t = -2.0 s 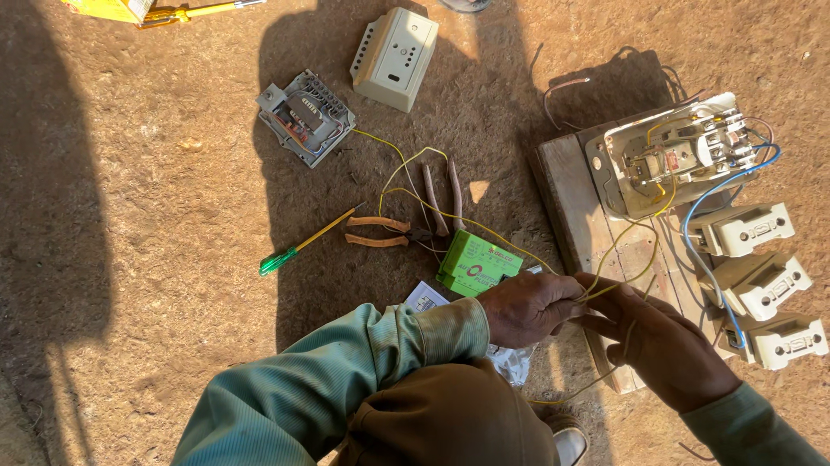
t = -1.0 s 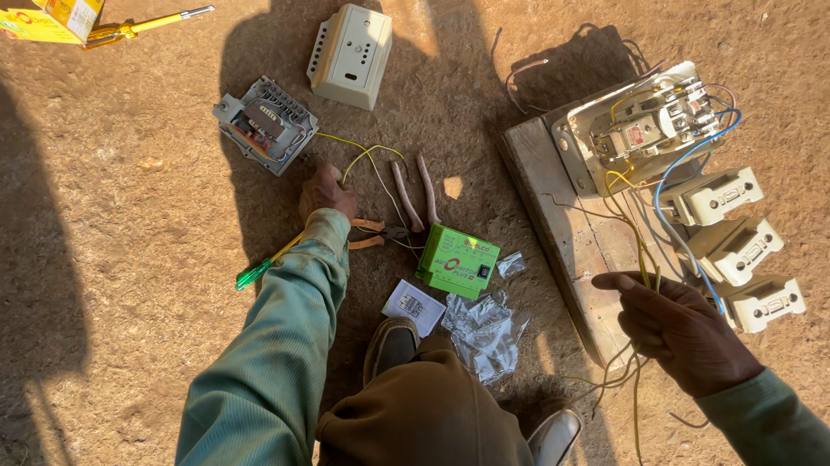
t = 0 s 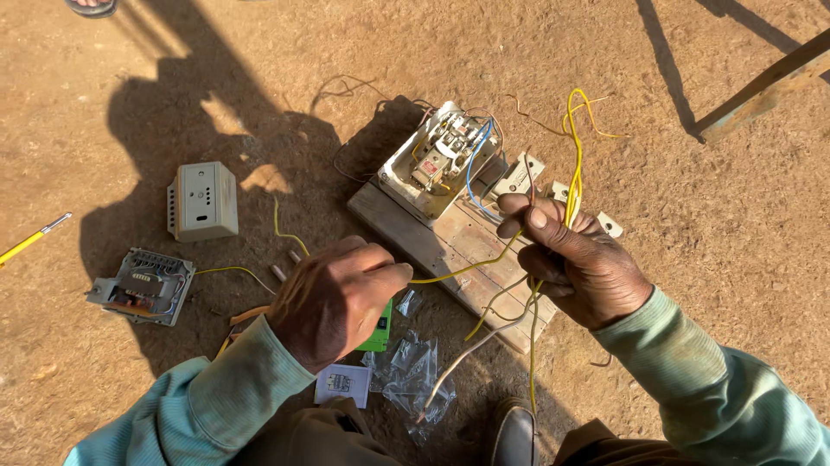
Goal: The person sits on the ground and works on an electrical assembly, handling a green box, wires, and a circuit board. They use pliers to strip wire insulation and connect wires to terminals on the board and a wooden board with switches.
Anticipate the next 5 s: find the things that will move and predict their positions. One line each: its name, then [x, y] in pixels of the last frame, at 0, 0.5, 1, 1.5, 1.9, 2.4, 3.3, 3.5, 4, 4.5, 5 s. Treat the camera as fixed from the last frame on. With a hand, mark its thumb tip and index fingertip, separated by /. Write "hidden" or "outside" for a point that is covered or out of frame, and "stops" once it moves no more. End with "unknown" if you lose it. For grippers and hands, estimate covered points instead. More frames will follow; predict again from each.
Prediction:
bundle of yellow wires: [568, 220] [622, 203] [596, 159] [642, 140] [556, 178] [385, 190] [504, 414] [550, 323] [637, 413] outside [640, 396]
yellow wire with bare copper end: [460, 269] [594, 250] [555, 207] [543, 188] [432, 218] [222, 171] [320, 345] [332, 368] outside outside [532, 455]
thin yellow and white wire: [240, 271] [240, 271] [240, 271] [240, 271] [240, 271] [240, 271] [240, 271] [240, 271] [240, 271] [251, 291] [350, 301]
left hand: [383, 287]/[402, 273] [450, 260]/[453, 253] [439, 245]/[434, 254] [408, 227]/[404, 231] [226, 326]/[219, 327] outside/[70, 384] outside/[52, 398] outside/[59, 431] [210, 325]/[225, 305] [235, 278]/[238, 277] [292, 318]/[286, 318]
right hand: [540, 218]/[509, 213] [588, 226]/[572, 199] [574, 145]/[564, 150] [613, 110]/[617, 121] [531, 135]/[541, 139] [203, 382]/[212, 378] [470, 263]/[483, 260] [480, 299]/[488, 296] [575, 381]/[583, 371] [635, 444]/[635, 437] [586, 377]/[587, 374]

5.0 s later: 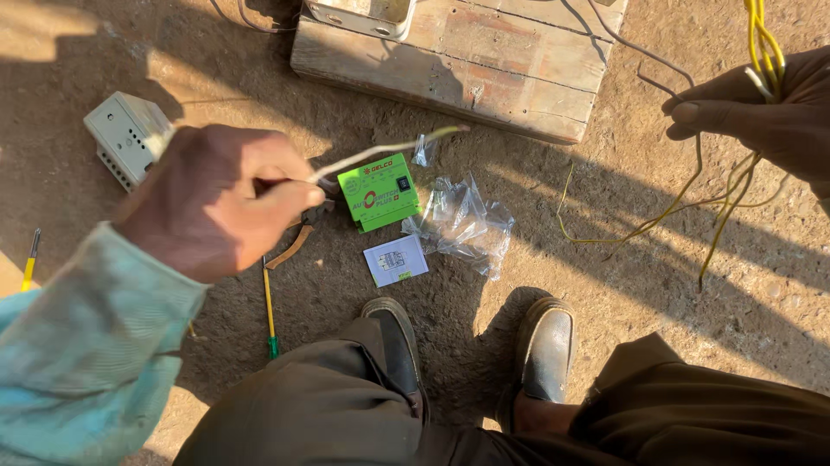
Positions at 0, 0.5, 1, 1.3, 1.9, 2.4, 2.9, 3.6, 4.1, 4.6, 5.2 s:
bundle of yellow wires: [765, 104] [662, 5] [590, 133] [590, 155] [638, 194] [662, 189] [685, 118] stops
yellow wire with bare copper end: [655, 220] [605, 146] [562, 214] [559, 232] [580, 249] [574, 235] [571, 234] [540, 208] [595, 222] [600, 215] [600, 227]
thin yellow and white wire: [363, 155] [546, 288] [481, 266] stops
orange-handled pliers: [296, 239] [296, 239] [296, 239] [296, 239] [296, 239] [296, 239] [296, 239] [296, 239] [311, 209] [432, 169] [508, 172]
left hand: [309, 203]/[302, 206] [520, 294]/[509, 291] [345, 262]/[342, 264] [301, 279]/[295, 275] [530, 212]/[530, 211] [500, 229]/[500, 235] [508, 234]/[501, 230] [257, 224]/[246, 221] [314, 228]/[288, 196] [447, 202]/[425, 201] [540, 205]/[515, 176]
right hand: [685, 113]/[685, 111] [605, 62]/[598, 61] [552, 174]/[559, 185] [552, 192]/[561, 201] [580, 230]/[582, 246] [629, 212]/[646, 197] [629, 175]/[707, 88] [559, 171]/[552, 177] [579, 132]/[563, 150] [616, 115]/[595, 131] [618, 141]/[589, 141]

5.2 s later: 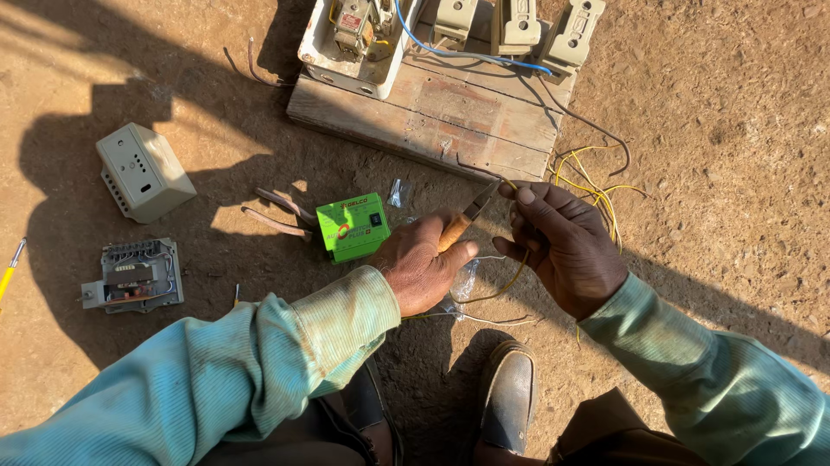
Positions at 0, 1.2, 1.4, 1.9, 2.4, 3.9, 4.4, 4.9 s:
yellow wire with bare copper end: [519, 269] [519, 262] [517, 263] [536, 249] [518, 209] [512, 193] [537, 267] [572, 241]
orange-handled pliers: [460, 223] [454, 205] [444, 198] [414, 196] [444, 233] [459, 221] [493, 165] [504, 184]
left hand: [471, 249]/[456, 223] [486, 234]/[475, 236] [470, 215]/[450, 211] [431, 236]/[409, 210] [458, 259]/[433, 250] [481, 252]/[458, 248] [460, 171]/[477, 116] [509, 215]/[498, 185]
right hand: [530, 195]/[508, 194] [515, 197]/[497, 187] [513, 192]/[494, 189] [547, 195]/[525, 201] [541, 210]/[521, 204] [522, 207]/[513, 185] [568, 169]/[560, 189] [574, 168]/[571, 167]

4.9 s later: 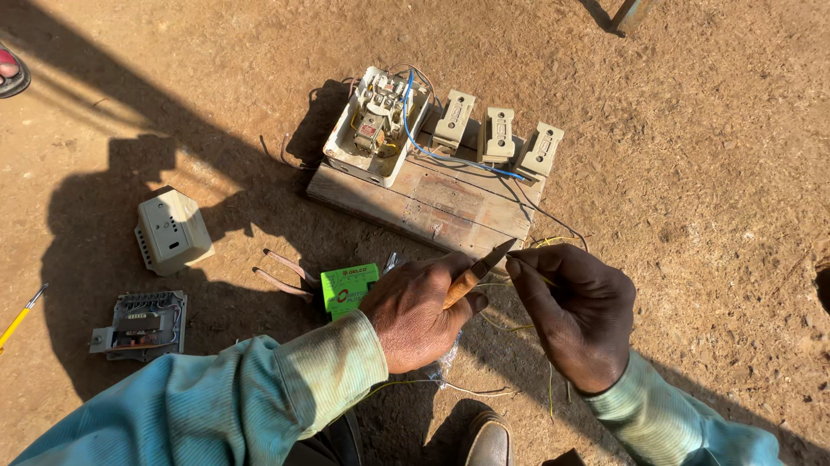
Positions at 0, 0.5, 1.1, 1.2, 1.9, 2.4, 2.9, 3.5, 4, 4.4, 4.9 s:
yellow wire with bare copper end: [519, 324] [512, 332] [503, 372] [515, 376] [467, 335] [477, 291] [494, 226] [502, 227] [514, 222] [537, 259] [503, 250]
orange-handled pliers: [469, 277] [465, 279] [459, 259] [460, 258] [491, 228] [492, 213] [496, 179] [498, 135] [506, 184] [499, 201] [484, 224]
left hand: [475, 300]/[468, 276] [475, 304]/[458, 289] [449, 249]/[441, 234] [449, 248]/[440, 233] [485, 237]/[468, 222] [475, 216]/[463, 207] [504, 189]/[472, 189] [460, 111]/[451, 129] [514, 194]/[491, 197] [513, 228]/[488, 228] [511, 255]/[493, 253]
right hand: [519, 269]/[518, 268] [510, 271]/[511, 267] [517, 266]/[513, 277] [516, 267]/[513, 278] [539, 239]/[515, 256] [525, 223]/[502, 241] [530, 183]/[525, 219] [545, 191]/[553, 221] [578, 219]/[560, 197] [568, 225]/[555, 203] [543, 218]/[506, 206]

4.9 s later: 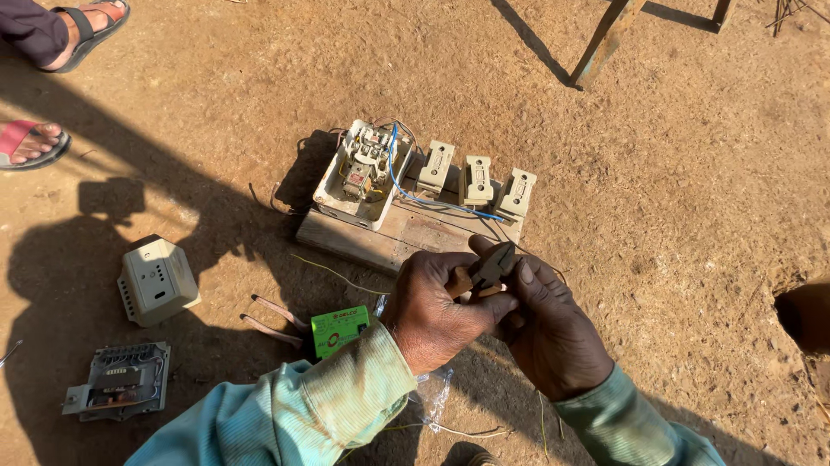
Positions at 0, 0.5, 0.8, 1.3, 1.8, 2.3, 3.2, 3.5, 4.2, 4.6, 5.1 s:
yellow wire with bare copper end: [493, 291] [514, 314] [484, 291] [468, 353] [415, 379] stops
orange-handled pliers: [480, 274] [499, 298] [463, 276] [281, 395] hidden hidden hidden hidden hidden outside outside
left hand: [507, 302]/[490, 301] [501, 333]/[474, 332] [481, 311]/[469, 312] [290, 401]/[278, 389] [318, 381]/[310, 364] [358, 347]/[354, 282] [332, 363]/[338, 290] [344, 361]/[337, 294] [395, 263]/[391, 235] [393, 209]/[389, 198] [394, 221]/[394, 216]
right hand: [531, 266]/[497, 255] [555, 266]/[538, 262] [508, 316]/[473, 317] [487, 377]/[490, 371] [460, 369]/[456, 363] [489, 404]/[485, 359] [443, 422]/[445, 391] [434, 410]/[430, 376] [506, 236]/[515, 201] [498, 210]/[514, 133] [502, 214]/[521, 148]

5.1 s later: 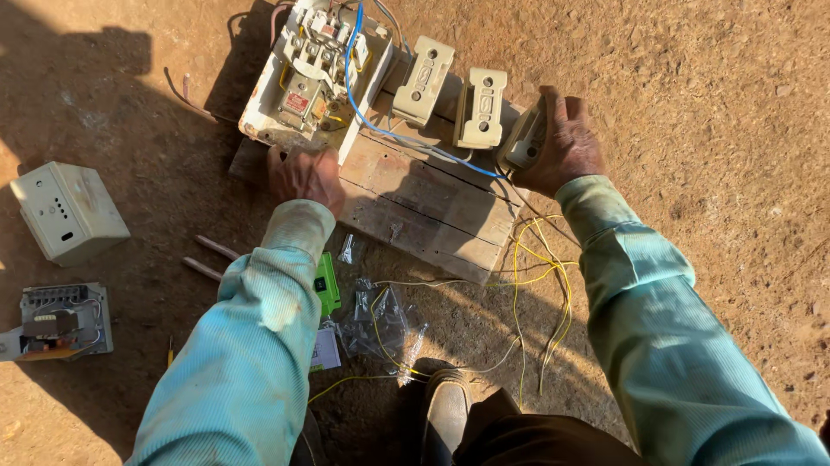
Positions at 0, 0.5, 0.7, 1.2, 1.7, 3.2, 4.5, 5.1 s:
bundle of yellow wires: [542, 269] [542, 269] [542, 269] [542, 269] [554, 317] [278, 168] [191, 211] [189, 218]
wooden board with starter and fuses: [389, 149] [393, 204] stops
left hand: [340, 166]/[342, 156] [326, 242]/[318, 224] [292, 290]/[275, 273] [403, 366]/[404, 359] [443, 395]/[443, 378] [213, 138]/[266, 177] [160, 288]/[176, 307] [154, 263]/[174, 268]
right hand: [490, 166]/[532, 62] [508, 227]/[547, 141] [540, 233]/[589, 179] [542, 333]/[587, 339] [537, 331]/[576, 330] [451, 352]/[449, 369] [138, 217]/[120, 211] [146, 240]/[136, 243]

